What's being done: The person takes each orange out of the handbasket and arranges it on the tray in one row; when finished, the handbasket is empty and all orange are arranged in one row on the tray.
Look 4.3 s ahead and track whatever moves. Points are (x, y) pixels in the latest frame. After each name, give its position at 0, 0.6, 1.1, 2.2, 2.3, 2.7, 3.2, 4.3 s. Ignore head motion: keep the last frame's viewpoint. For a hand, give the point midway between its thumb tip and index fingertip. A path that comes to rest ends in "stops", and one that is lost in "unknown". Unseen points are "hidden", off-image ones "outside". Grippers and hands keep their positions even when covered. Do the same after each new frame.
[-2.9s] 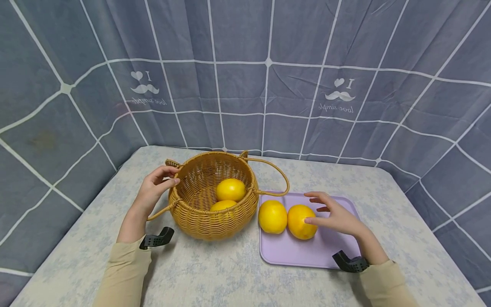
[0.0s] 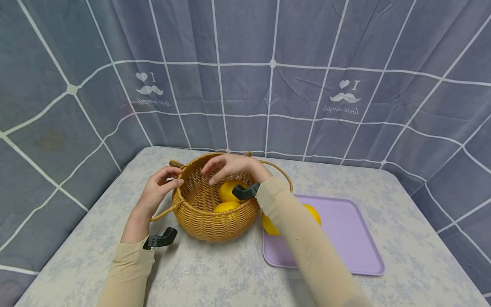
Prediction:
yellow orange: (230, 191) (230, 191) (230, 191) (218, 192) (217, 191) (216, 189) (213, 186) (221, 172)
right hand: (203, 177) (206, 186) (210, 190) (211, 189) (211, 188) (210, 188) (208, 184) (215, 171)

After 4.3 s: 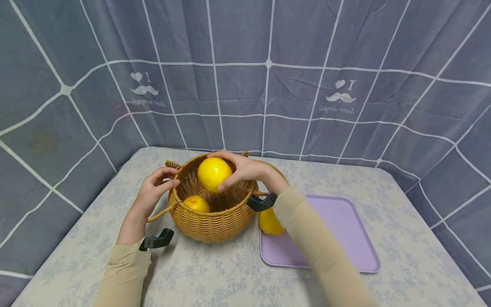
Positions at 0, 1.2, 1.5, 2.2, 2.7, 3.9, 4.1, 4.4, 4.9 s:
yellow orange: (215, 175) (293, 181) (307, 188) (329, 199) (334, 207) (333, 222) stops
right hand: (211, 172) (290, 179) (305, 184) (327, 195) (333, 203) (330, 218) stops

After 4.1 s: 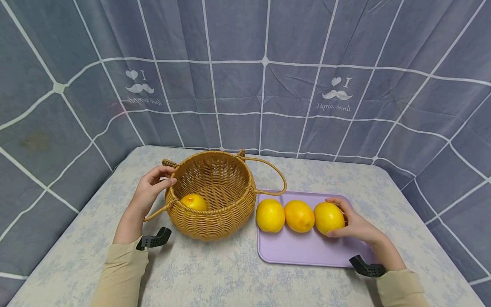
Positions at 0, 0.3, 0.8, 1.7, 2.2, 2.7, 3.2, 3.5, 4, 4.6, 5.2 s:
right hand: (325, 217) (323, 217) (323, 215) (325, 215) (325, 215) (326, 214) (334, 196) (317, 175) (274, 154) (212, 144) (189, 171)

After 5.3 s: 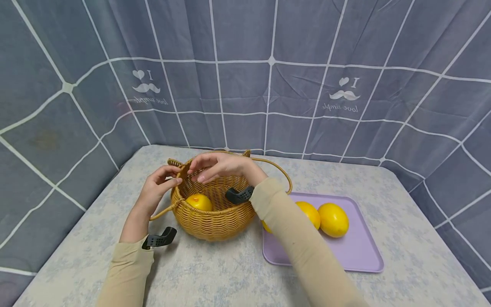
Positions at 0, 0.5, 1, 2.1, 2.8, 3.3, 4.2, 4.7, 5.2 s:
yellow orange: (199, 203) (199, 203) (199, 203) (204, 203) (204, 201) (206, 198) (207, 198) stops
right hand: (194, 175) (194, 186) (194, 192) (202, 198) (196, 192) (198, 190) (200, 194) stops

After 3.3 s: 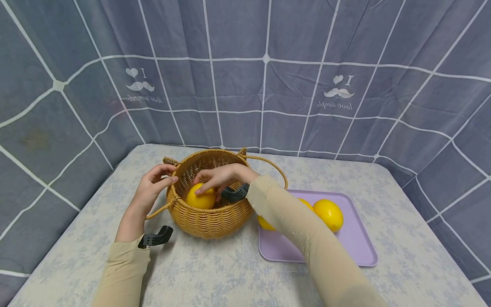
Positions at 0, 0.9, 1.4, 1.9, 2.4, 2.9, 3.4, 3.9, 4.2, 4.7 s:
yellow orange: (201, 197) (203, 197) (205, 197) (206, 195) (201, 192) (205, 178) (235, 161) (276, 161) (301, 165) (336, 175)
right hand: (193, 188) (195, 193) (199, 196) (199, 194) (196, 188) (204, 173) (237, 159) (278, 160) (304, 163) (337, 174)

